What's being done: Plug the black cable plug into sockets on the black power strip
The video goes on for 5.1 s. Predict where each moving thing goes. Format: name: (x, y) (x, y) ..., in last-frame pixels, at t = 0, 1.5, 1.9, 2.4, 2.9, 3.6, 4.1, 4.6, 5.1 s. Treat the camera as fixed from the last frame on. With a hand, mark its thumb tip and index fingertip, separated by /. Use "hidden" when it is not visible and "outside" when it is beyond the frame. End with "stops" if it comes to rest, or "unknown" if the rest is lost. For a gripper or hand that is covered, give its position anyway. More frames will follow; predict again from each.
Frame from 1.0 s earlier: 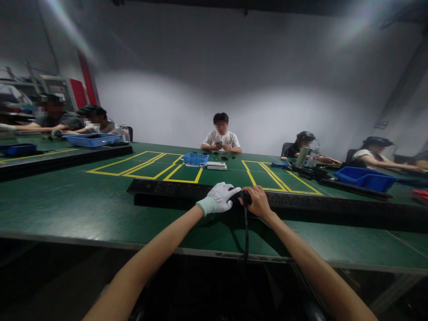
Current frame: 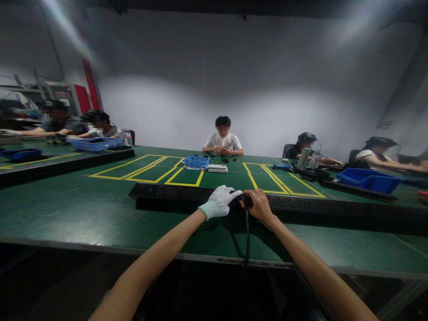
black cable plug: (247, 202) (246, 201) (247, 201) (247, 199) (247, 203) (247, 203) (249, 200) (261, 191) (239, 192)
left hand: (227, 206)/(241, 191) (238, 206)/(241, 191) (239, 209)/(242, 190) (242, 211)/(243, 190) (241, 211)/(244, 190) (240, 211)/(243, 191) (240, 212)/(233, 192) (238, 211)/(228, 192) (236, 211)/(228, 193)
right hand: (242, 200)/(243, 193) (242, 201)/(243, 194) (242, 200)/(243, 194) (242, 198)/(244, 194) (242, 201)/(244, 194) (242, 200)/(244, 195) (242, 198)/(244, 194) (253, 187)/(256, 182) (231, 192)/(235, 188)

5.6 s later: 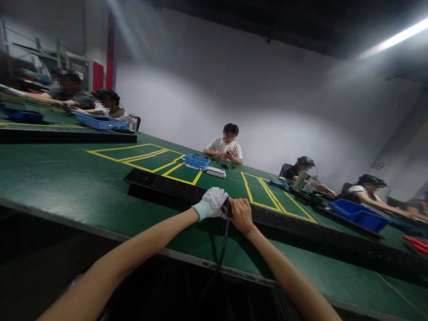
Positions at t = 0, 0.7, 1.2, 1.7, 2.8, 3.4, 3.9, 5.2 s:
black cable plug: (229, 208) (230, 205) (230, 206) (230, 205) (230, 206) (232, 203) (259, 197) (222, 198)
left hand: (229, 216)/(225, 199) (229, 216)/(225, 198) (230, 217)/(230, 195) (230, 217)/(229, 195) (226, 218)/(225, 198) (226, 216)/(231, 194) (228, 217)/(227, 194) (213, 211)/(210, 194)
right hand: (227, 206)/(228, 200) (231, 214)/(231, 197) (232, 210)/(231, 196) (232, 210)/(231, 197) (224, 206)/(230, 202) (225, 202)/(230, 199) (254, 190)/(254, 185) (215, 197)/(221, 195)

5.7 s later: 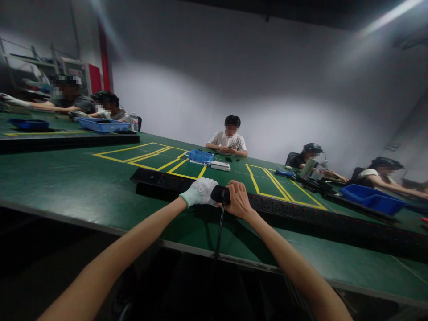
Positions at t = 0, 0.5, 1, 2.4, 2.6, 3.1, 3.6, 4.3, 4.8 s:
black cable plug: (225, 195) (230, 197) (240, 200) stops
long black power strip: (278, 209) (280, 207) (288, 211) stops
left hand: (220, 205)/(216, 187) (226, 207)/(220, 189) (235, 209)/(229, 192) (235, 210)/(239, 188) stops
right hand: (219, 202)/(227, 187) (230, 206)/(236, 191) (235, 201)/(239, 194) stops

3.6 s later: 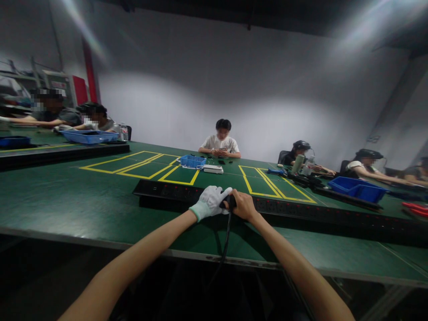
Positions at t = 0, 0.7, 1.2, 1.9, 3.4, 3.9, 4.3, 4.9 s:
black cable plug: (231, 202) (231, 201) (231, 201) (232, 201) (225, 195) (220, 197) (224, 192) (223, 196)
left hand: (227, 211)/(230, 189) (227, 211)/(230, 189) (227, 212)/(230, 190) (227, 211)/(230, 189) (220, 209)/(213, 193) stops
right hand: (226, 202)/(231, 196) (226, 202)/(230, 196) (226, 202)/(231, 196) (226, 202)/(230, 196) (218, 194)/(223, 190) (215, 198)/(220, 193) (219, 193)/(225, 189) (215, 197)/(220, 192)

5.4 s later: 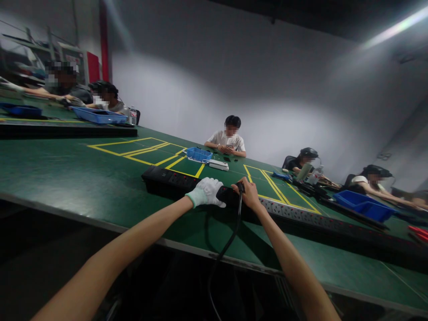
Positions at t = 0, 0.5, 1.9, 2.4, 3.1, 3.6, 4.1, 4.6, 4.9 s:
black cable plug: (241, 188) (241, 190) (243, 188) (243, 189) (242, 188) (239, 190) (228, 190) (227, 194) (226, 194)
right hand: (234, 185)/(238, 185) (234, 187)/(238, 187) (236, 184)/(238, 189) (236, 184)/(239, 189) (234, 184)/(239, 188) (231, 186)/(233, 188) (222, 188)/(226, 186) (222, 199)/(228, 184) (227, 207)/(231, 191)

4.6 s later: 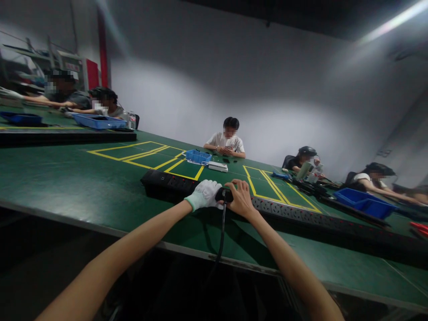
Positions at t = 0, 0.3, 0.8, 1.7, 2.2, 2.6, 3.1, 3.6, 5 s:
black cable plug: (227, 194) (226, 195) (235, 199) (235, 198) (236, 197) (235, 195) (232, 196) (230, 196) (228, 197)
left hand: (223, 205)/(219, 189) (225, 207)/(219, 189) (235, 210)/(228, 193) (231, 207)/(226, 191) (231, 208)/(226, 191) (231, 206)/(226, 190) (228, 206)/(223, 189) stops
right hand: (222, 200)/(227, 185) (226, 208)/(230, 191) (237, 210)/(239, 195) (237, 209)/(239, 194) (239, 208)/(237, 193) (238, 207)/(237, 191) (234, 206)/(234, 190) (232, 205)/(232, 191) (225, 196)/(229, 191)

